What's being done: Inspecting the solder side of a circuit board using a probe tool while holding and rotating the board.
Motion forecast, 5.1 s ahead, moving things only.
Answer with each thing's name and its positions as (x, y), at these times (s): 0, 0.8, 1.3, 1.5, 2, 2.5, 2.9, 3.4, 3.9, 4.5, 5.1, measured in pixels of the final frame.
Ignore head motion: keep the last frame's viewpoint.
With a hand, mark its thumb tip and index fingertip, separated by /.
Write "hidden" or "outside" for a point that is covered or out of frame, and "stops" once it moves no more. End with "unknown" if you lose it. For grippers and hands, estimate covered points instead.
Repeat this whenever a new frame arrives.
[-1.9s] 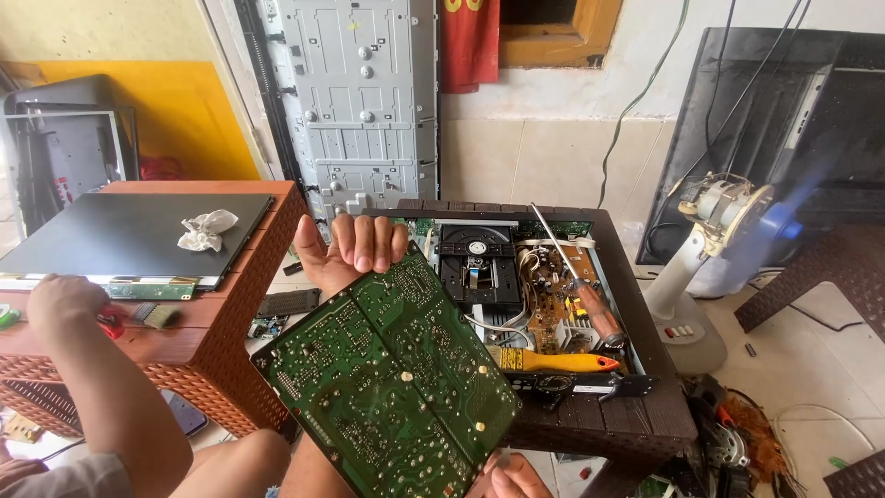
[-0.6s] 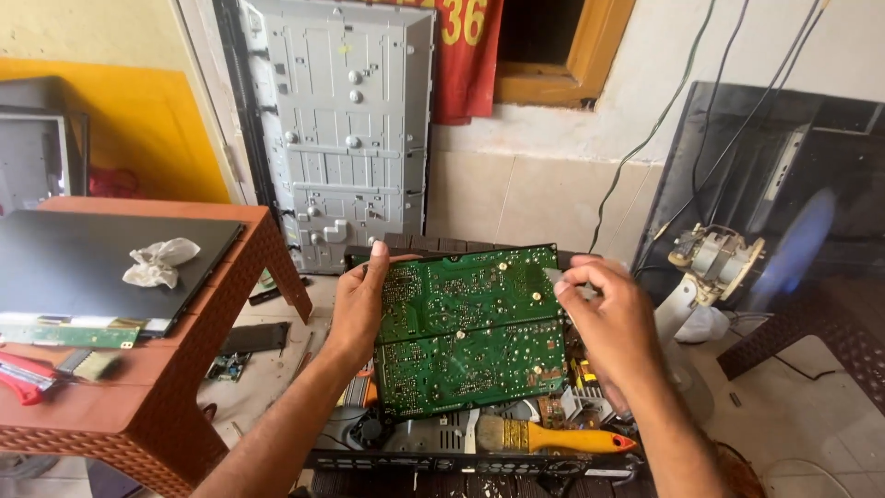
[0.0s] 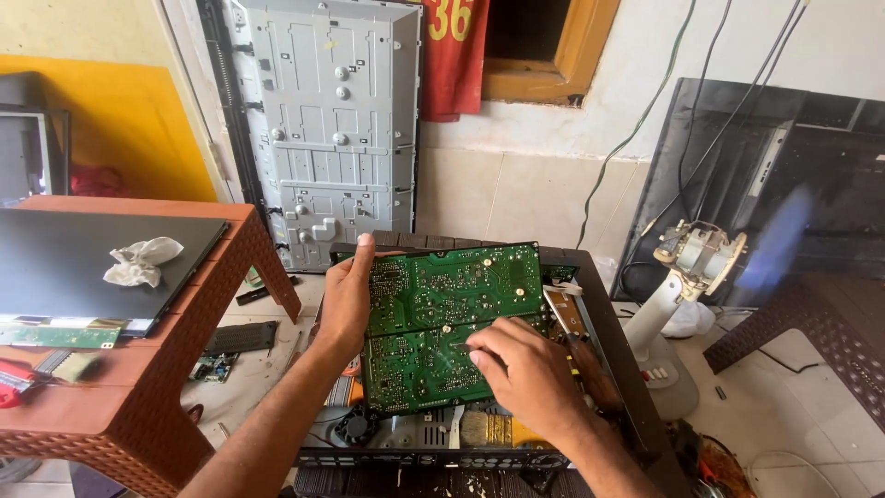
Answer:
small metal blade tool: (465, 349) (459, 345) (480, 282) (497, 278) (506, 297) stops
left hand: (364, 240)/(389, 278) (359, 242)/(382, 274) (369, 244)/(376, 287) (369, 243)/(375, 290) (363, 250)/(384, 272) (370, 243)/(391, 272) (376, 242)/(394, 274) (371, 244)/(387, 276) stops
right hand: (478, 353)/(474, 351) (473, 349)/(464, 328) (494, 287)/(486, 270) (510, 283)/(502, 267) (522, 302)/(516, 291) stops

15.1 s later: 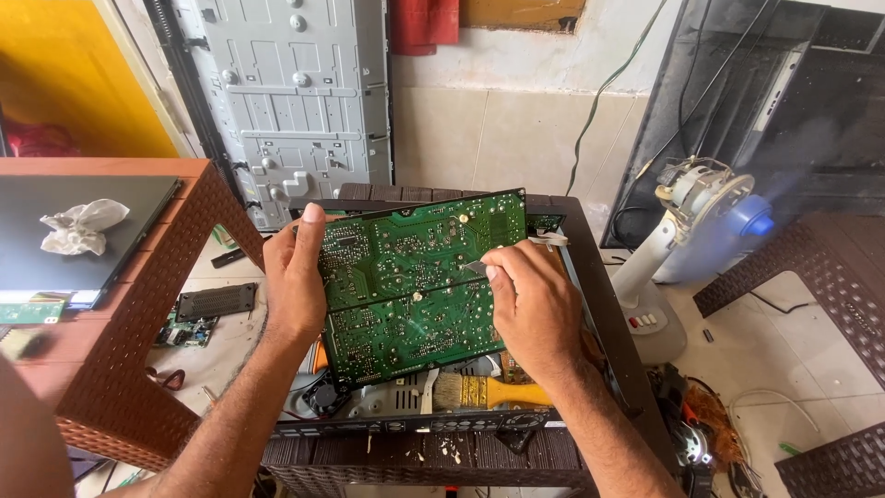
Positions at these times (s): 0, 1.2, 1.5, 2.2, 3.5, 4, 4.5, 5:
green circuit board: (423, 292) (424, 293) (426, 292) (407, 302) (412, 302) stops
left hand: (322, 210)/(349, 242) (312, 216)/(343, 248) (314, 218)/(344, 237) (308, 220)/(318, 267) (305, 227)/(328, 218) (305, 228)/(335, 222) (305, 229)/(327, 219) (306, 227)/(326, 218)
right hand: (502, 265)/(488, 262) (500, 263)/(485, 258) (500, 266)/(485, 261) (486, 261)/(471, 266) (486, 254)/(475, 252) (486, 256)/(477, 253) (486, 263)/(474, 265) (487, 255)/(475, 256)

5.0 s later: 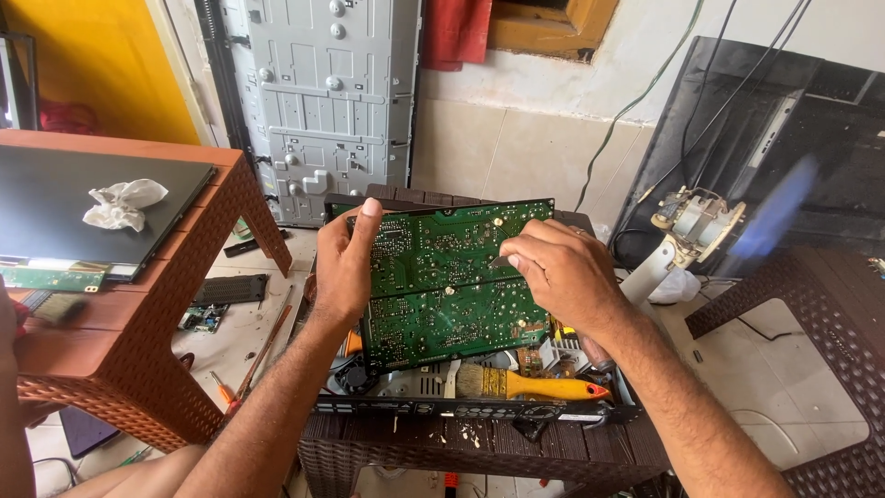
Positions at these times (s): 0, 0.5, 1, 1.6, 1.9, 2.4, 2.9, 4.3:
small metal blade tool: (501, 261) (502, 260) (502, 263) (513, 257) (504, 267) (503, 273) (501, 272) (529, 274)
left hand: (370, 210)/(374, 207) (373, 208)/(371, 254) (371, 208)/(373, 254) (369, 209)/(375, 252) (368, 203)/(387, 241) (372, 200)/(388, 237) (372, 203)/(388, 240) (363, 247)/(396, 251)
right hand: (519, 252)/(507, 253) (521, 253)/(511, 248) (520, 257)/(509, 255) (530, 256)/(520, 254) (523, 266)/(515, 264) (525, 269)/(512, 267) (524, 269)/(513, 266) (546, 278)/(542, 277)

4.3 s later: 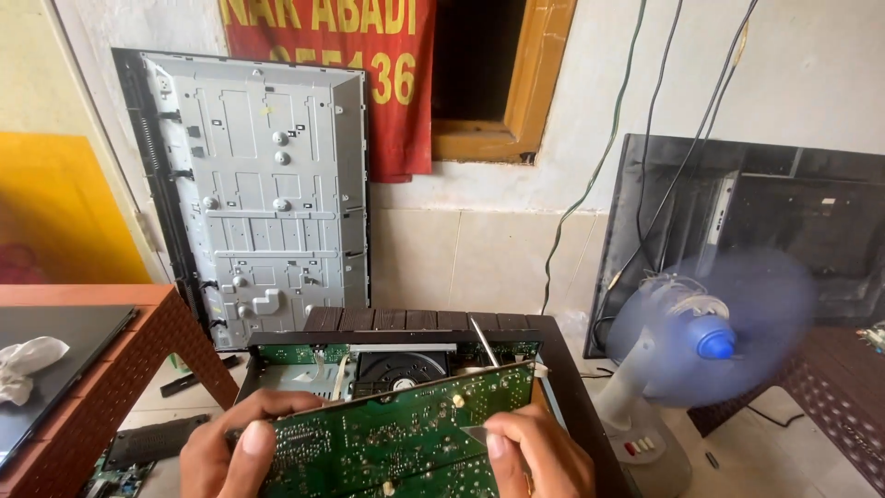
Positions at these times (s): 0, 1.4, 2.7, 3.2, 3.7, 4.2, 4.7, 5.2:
small metal blade tool: (476, 433) (446, 427) (456, 417) (457, 417) (454, 418) (448, 432) (416, 488) (414, 478)
left hand: (266, 426)/(319, 414) (296, 369)/(308, 396) (303, 369)/(304, 422) (304, 373)/(306, 427) (303, 375)/(303, 431) (298, 375)/(300, 432) (292, 370)/(291, 426) (290, 369)/(297, 421)
right hand: (496, 437)/(491, 435) (470, 425)/(463, 427) (481, 420)/(471, 416) (485, 418)/(472, 413) (480, 418)/(467, 412) (470, 430)/(460, 427) (435, 480)/(424, 485) (436, 467)/(423, 468)

